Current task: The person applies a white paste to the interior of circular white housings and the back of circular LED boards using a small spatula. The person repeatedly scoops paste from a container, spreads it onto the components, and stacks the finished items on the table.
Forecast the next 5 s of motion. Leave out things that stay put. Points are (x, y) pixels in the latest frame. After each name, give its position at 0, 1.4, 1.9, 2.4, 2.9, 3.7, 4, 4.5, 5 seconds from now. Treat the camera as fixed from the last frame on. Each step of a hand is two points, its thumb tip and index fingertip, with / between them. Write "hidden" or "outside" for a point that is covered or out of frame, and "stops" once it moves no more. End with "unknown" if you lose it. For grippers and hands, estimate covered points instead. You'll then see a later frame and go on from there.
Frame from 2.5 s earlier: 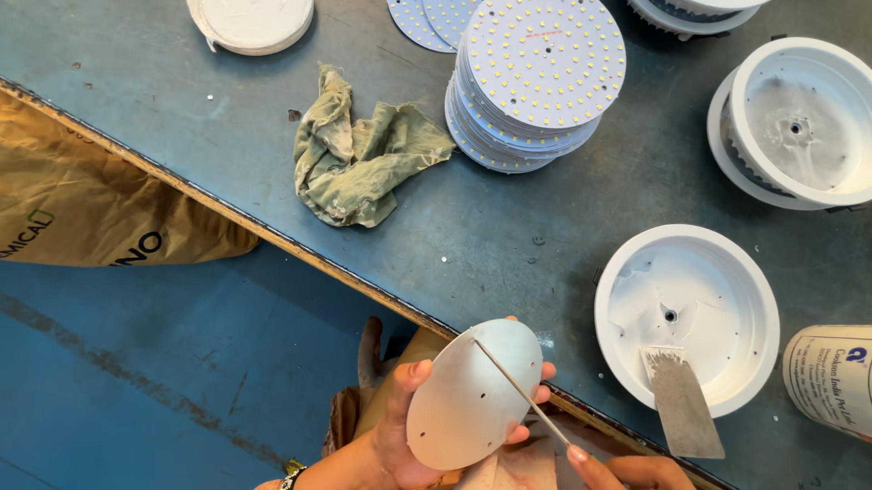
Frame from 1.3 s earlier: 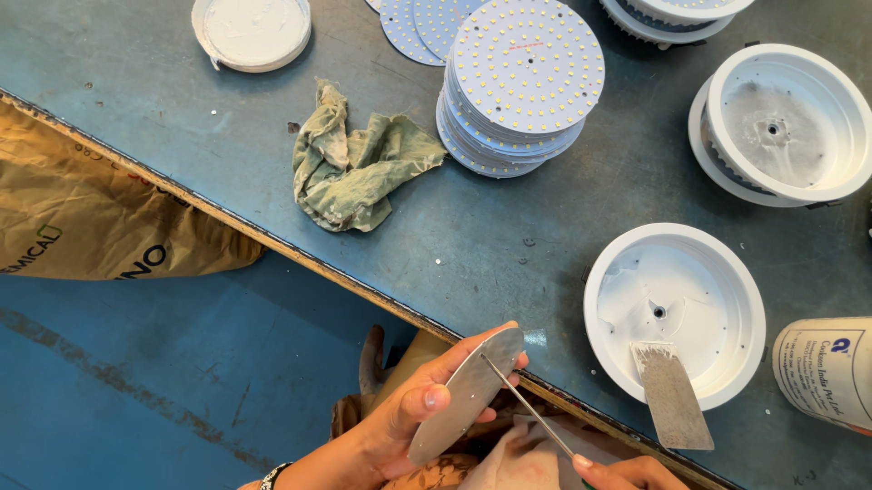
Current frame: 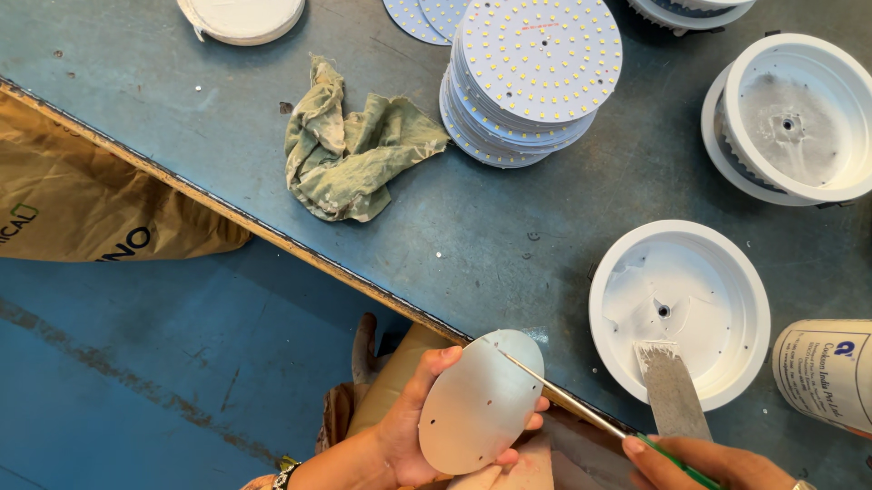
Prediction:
green-handled screwdriver: (613, 429) (595, 404) (589, 399) (564, 372) (531, 361) (566, 378) (564, 372) (565, 377) (549, 380)
left hand: (449, 341)/(526, 368) (450, 329)/(537, 367) (448, 328)/(539, 371) (448, 324)/(535, 367) (442, 323)/(527, 360) (446, 325)/(528, 358) (447, 327)/(533, 361) (446, 330)/(534, 361) (454, 348)/(538, 376)
right hand: (642, 445)/(658, 463) (652, 466)/(615, 418) (606, 441)/(580, 381) (577, 440)/(593, 374) (576, 429)/(583, 389) (589, 402)/(604, 376) (587, 407)/(603, 378) (592, 410)/(603, 376) (587, 416)/(580, 375)

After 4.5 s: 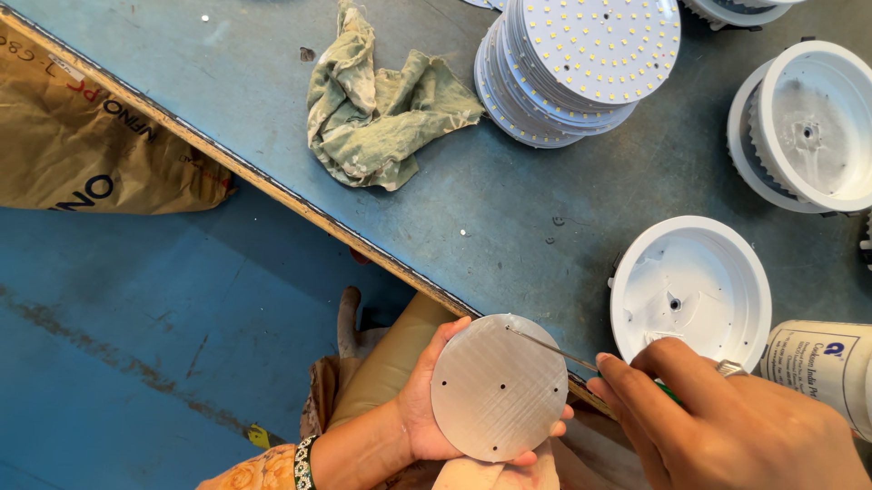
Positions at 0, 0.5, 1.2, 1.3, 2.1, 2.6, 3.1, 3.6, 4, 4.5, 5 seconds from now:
round LED board with metal back: (500, 387) (504, 395) (484, 367) (469, 339) (516, 323) (540, 321) (527, 314) (524, 317) (564, 354) stops
green-handled screwdriver: (594, 369) (581, 371) (755, 389) (790, 367) (794, 382) (770, 408) stops
flat metal spatula: (684, 358) (684, 358) (684, 358) (684, 358) (684, 358) (849, 399) outside (869, 281) (835, 309) outside outside
left hand: (462, 310)/(553, 350) (472, 329)/(552, 365) (414, 295)/(544, 320) (400, 278)/(530, 295) (425, 272)/(561, 262) (490, 276)/(559, 264) (473, 278)/(547, 260) (467, 280)/(547, 265) (516, 314)/(584, 307) (510, 319)/(577, 315) (517, 304)/(600, 318)
right hand: (614, 403)/(627, 370) (610, 409)/(606, 368) (761, 419)/(759, 379) (825, 414)/(829, 381) (740, 423)/(763, 396) (697, 418)/(698, 378) (744, 386)/(745, 350) (716, 320)/(707, 294) (704, 375)/(685, 333) (734, 391)/(727, 352) (732, 416)/(750, 393)

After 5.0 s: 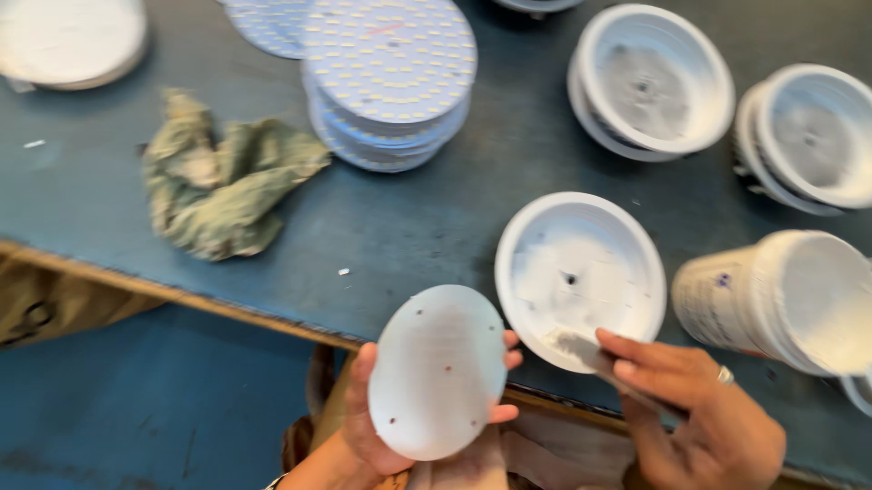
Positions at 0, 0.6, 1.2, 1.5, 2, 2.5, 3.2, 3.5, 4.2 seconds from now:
round LED board with metal back: (437, 372) (443, 388) (418, 370) (301, 340) (489, 332) (527, 329) (624, 357) (638, 337) (583, 331)
flat metal spatula: (609, 367) (513, 358) (409, 422) (819, 331) (779, 299) (757, 281) (866, 283) (749, 320) (634, 319)
left hand: (364, 341)/(479, 313) (388, 413)/(467, 296) (352, 393)/(412, 274) (240, 296)/(317, 230) (437, 277)/(511, 258) (470, 278)/(542, 264) (567, 297)/(639, 293) (570, 278)/(662, 284) (522, 296)/(608, 268)
right hand: (613, 374)/(609, 352) (522, 375)/(515, 345) (451, 452)/(432, 434) (825, 380)/(823, 353) (814, 266)/(789, 242) (792, 296)/(735, 290) outside (816, 363)/(807, 330) (682, 362)/(671, 330)

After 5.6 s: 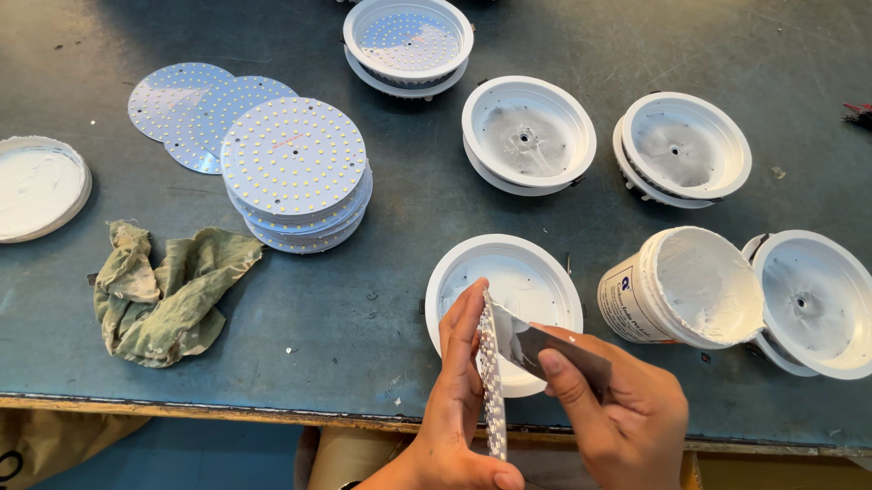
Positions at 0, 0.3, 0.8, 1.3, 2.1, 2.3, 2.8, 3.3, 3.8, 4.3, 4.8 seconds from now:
round LED board with metal back: (492, 377) (479, 368) (464, 379) (450, 366) (442, 357) (436, 351) (457, 346) (451, 349) (432, 350) (451, 370) (454, 371)
flat metal spatula: (545, 353) (521, 370) (506, 385) (484, 418) (480, 431) (490, 436) (477, 404) (491, 393) (491, 428) (487, 404) (523, 359)
left hand: (501, 477)/(472, 285) (486, 467)/(462, 286) (431, 443)/(471, 291) (397, 414)/(465, 291) (360, 355)/(459, 293) (353, 347)/(448, 289) (392, 332)/(480, 297) (384, 333)/(472, 293) (371, 348)/(449, 286) (410, 417)/(458, 285) (388, 374)/(472, 323)
right hand: (551, 360)/(546, 333) (526, 380)/(521, 345) (509, 395)/(500, 356) (489, 430)/(479, 399) (506, 462)/(496, 436) (513, 474)/(505, 450) (508, 444)/(498, 412) (527, 412)/(511, 397) (529, 444)/(515, 426) (521, 422)/(510, 407) (543, 373)/(535, 355)

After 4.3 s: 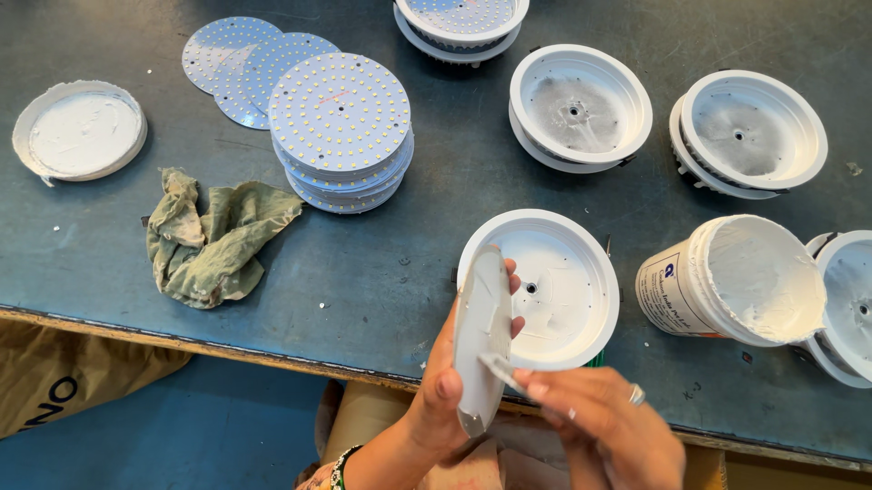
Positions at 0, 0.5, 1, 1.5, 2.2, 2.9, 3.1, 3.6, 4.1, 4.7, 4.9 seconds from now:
round LED board with metal back: (482, 340) (486, 344) (478, 334) (466, 333) (464, 320) (464, 320) (468, 325) (461, 323) (441, 318) (456, 322) (460, 325)
flat metal spatula: (515, 380) (557, 339) (532, 354) (521, 334) (520, 313) (538, 328) (524, 309) (505, 376) (481, 418) (504, 394) (511, 415)
left hand: (441, 377)/(495, 259) (418, 339)/(504, 299) (408, 317)/(490, 259) (400, 296)/(480, 248) (399, 287)/(478, 245) (408, 313)/(451, 236) (406, 318)/(461, 239) (403, 317)/(458, 236) (376, 307)/(434, 231) (397, 313)/(451, 236) (399, 313)/(449, 237)
right hand: (548, 402)/(539, 385) (576, 356)/(570, 335) (563, 378)/(552, 357) (540, 346)/(530, 331) (540, 324)/(530, 310) (556, 342)/(545, 322) (544, 321)/(534, 301) (539, 387)/(527, 366) (508, 447)/(507, 428) (549, 425)/(533, 398) (547, 447)/(519, 414)

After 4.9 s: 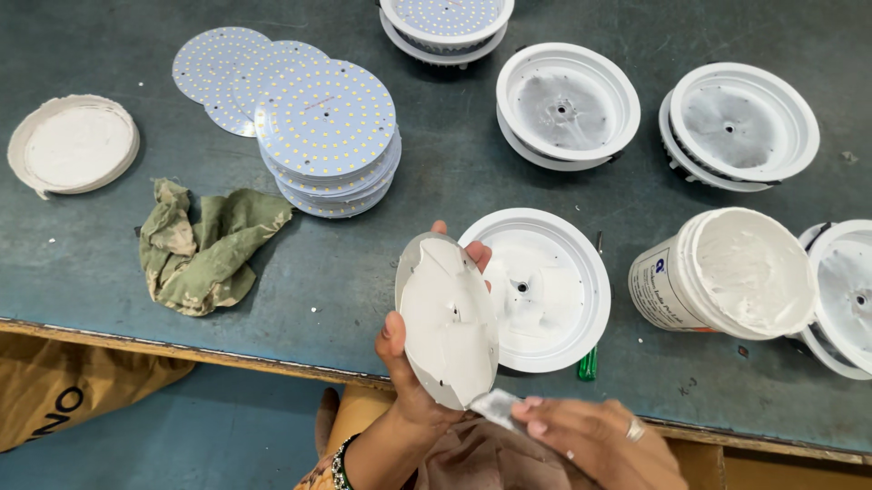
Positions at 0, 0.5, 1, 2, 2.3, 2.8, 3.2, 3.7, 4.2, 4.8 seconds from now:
round LED board with metal back: (447, 321) (464, 303) (670, 255) (717, 98) outside outside stops
flat metal spatula: (507, 411) (498, 435) (731, 394) (648, 365) (624, 366) (618, 361) (612, 350) (656, 393) outside (747, 332)
round white housing: (530, 290) (530, 290) (556, 278) (587, 134) outside outside stops
round white housing: (568, 102) (568, 102) (568, 102) (568, 102) (568, 102) (568, 102) (585, 103) (523, 240) stops
white paste tub: (725, 275) (725, 275) (725, 275) (725, 275) (725, 275) (725, 275) (725, 275) (725, 275) (736, 328) (735, 350)
left hand: (384, 312)/(438, 233) (376, 302)/(428, 226) (602, 356)/(616, 234) (498, 210)/(513, 196) (472, 26)/(474, 20) (524, 128)/(544, 79) (535, 177)/(552, 170) (573, 361)/(571, 257) (706, 367)/(741, 259) (699, 377)/(751, 284)
right hand: (544, 443)/(514, 410) (550, 456)/(533, 433) (756, 413)/(750, 402) (674, 362)/(665, 348) (653, 364)/(645, 347) (651, 356)/(638, 344) (642, 347)/(629, 333) (690, 399)/(685, 380) outside (717, 376)/(689, 332)

